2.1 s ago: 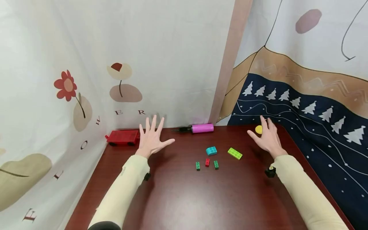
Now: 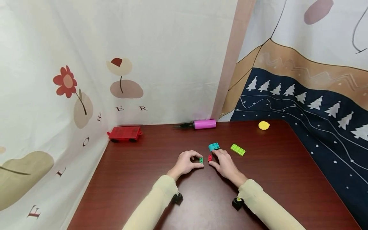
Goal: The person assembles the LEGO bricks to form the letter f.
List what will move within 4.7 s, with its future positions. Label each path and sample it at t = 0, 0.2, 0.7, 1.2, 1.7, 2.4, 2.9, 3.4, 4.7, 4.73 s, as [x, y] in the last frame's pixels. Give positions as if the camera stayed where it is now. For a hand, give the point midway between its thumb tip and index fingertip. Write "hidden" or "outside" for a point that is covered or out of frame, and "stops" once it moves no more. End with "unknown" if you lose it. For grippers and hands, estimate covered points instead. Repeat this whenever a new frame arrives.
small red LEGO brick: [210, 158] [210, 158] [207, 156] [204, 156] stops
right hand: [205, 157] [205, 158] [201, 157] [198, 158] [196, 159] [196, 159] [196, 159] [196, 159] [201, 156] [203, 155]

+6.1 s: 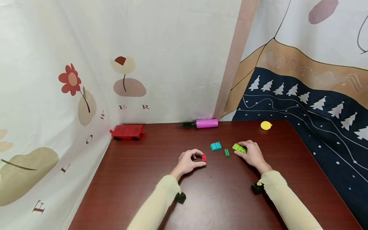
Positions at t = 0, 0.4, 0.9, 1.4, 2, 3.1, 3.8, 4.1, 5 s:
lime green LEGO plate: [239, 148] [240, 147] [236, 143] [222, 147] [210, 154] [206, 156] stops
right hand: [232, 148] [233, 146] [228, 143] [214, 147] [202, 155] [197, 157] [197, 157] [197, 157] [199, 154]

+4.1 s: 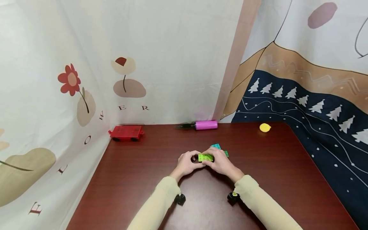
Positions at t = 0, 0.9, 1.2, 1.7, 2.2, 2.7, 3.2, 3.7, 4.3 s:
small green LEGO brick: [227, 153] [227, 153] [227, 153] [227, 153] [226, 153] [224, 149] [216, 149] [207, 151] [205, 153]
right hand: [197, 158] [198, 156] [208, 149] [218, 147] [218, 153] [217, 151] [208, 150] [200, 153] [199, 155]

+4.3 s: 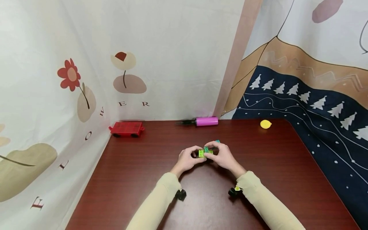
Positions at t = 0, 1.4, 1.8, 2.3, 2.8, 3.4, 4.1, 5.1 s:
right hand: [199, 151] [198, 152] [198, 152] [198, 153] [197, 153] [210, 141] [206, 145] [213, 141]

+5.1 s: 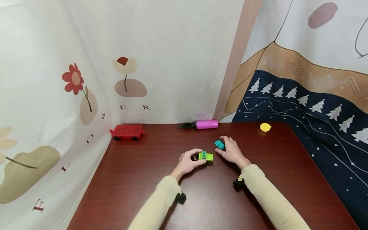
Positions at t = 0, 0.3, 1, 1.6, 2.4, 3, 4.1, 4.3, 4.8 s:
turquoise LEGO brick: [220, 144] [219, 145] [221, 145] [216, 145] [210, 150] stops
right hand: [213, 144] [211, 146] [213, 144] [207, 145] [202, 150] [200, 152] stops

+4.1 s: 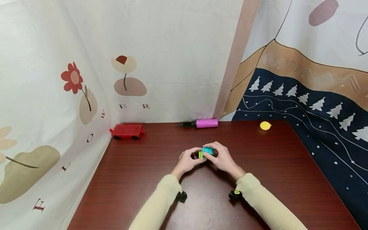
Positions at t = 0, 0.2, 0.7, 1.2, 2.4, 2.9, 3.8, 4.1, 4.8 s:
lime green LEGO plate: [201, 155] [201, 154] [201, 154] [201, 155] [205, 152] [209, 151] [208, 154] stops
turquoise LEGO brick: [208, 151] [207, 151] [208, 151] [208, 151] [209, 146] [209, 143] [207, 147] stops
right hand: [198, 151] [198, 151] [198, 152] [198, 152] [201, 145] [204, 141] [202, 145] stops

